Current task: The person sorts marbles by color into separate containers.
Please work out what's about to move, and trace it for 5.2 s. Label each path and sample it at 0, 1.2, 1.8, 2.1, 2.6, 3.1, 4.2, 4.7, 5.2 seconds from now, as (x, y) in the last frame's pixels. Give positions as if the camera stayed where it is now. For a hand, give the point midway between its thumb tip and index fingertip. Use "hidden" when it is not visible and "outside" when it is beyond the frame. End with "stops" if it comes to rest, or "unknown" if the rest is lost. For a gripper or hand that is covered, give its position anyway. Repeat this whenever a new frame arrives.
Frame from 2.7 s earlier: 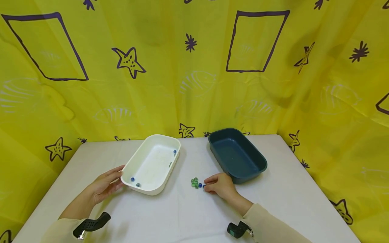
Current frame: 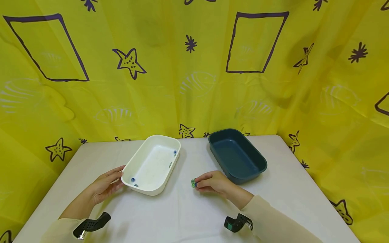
blue glass marble: (195, 185) (179, 176) (170, 170) (165, 170) (160, 170) (160, 172) (135, 176) stops
right hand: (199, 184) (182, 174) (172, 170) (167, 170) (163, 171) (162, 172) (163, 172) (165, 172) (185, 171)

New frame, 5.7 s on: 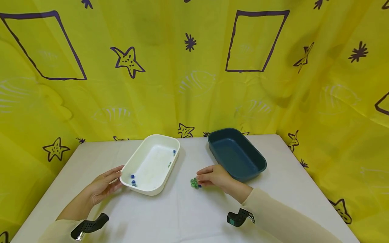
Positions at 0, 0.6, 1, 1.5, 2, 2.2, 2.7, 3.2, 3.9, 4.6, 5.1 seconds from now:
blue glass marble: (199, 186) (199, 186) (199, 185) (200, 185) (199, 185) (199, 186) (200, 184) (201, 184) (202, 184) (198, 181) (192, 179)
right hand: (200, 176) (203, 181) (203, 183) (202, 184) (202, 185) (202, 185) (202, 185) (203, 184) (204, 184) (200, 180) (196, 178)

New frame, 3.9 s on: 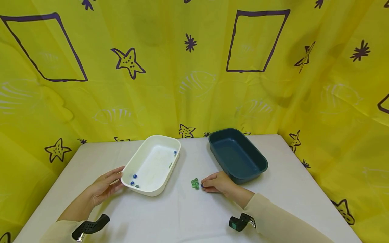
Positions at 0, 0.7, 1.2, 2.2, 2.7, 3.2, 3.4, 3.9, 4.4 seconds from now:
blue glass marble: (202, 185) (199, 182) (193, 180) (163, 202) stops
right hand: (205, 185) (201, 181) (197, 178) (182, 190) (171, 201) (165, 204) stops

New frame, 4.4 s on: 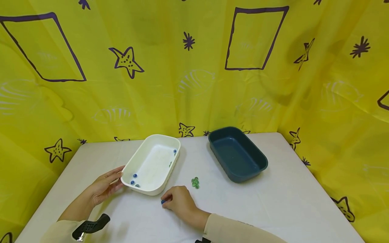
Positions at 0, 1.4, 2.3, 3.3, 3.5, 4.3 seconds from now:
blue glass marble: (163, 201) (164, 184) (158, 176) (144, 185) stops
right hand: (165, 206) (167, 184) (161, 176) (159, 173) stops

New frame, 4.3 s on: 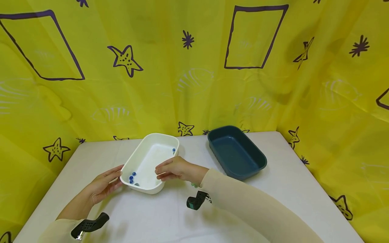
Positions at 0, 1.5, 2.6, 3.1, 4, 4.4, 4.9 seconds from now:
right hand: (158, 172) (199, 153) (238, 144) (251, 144) (269, 146) (268, 151) (265, 155)

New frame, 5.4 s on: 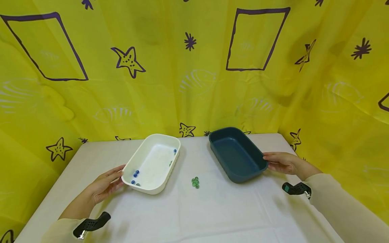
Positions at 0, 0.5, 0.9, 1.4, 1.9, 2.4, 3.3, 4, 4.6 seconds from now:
left hand: (127, 170) (126, 171) (122, 174) (137, 177) (160, 180) (177, 179) (193, 181) (194, 179) (196, 179)

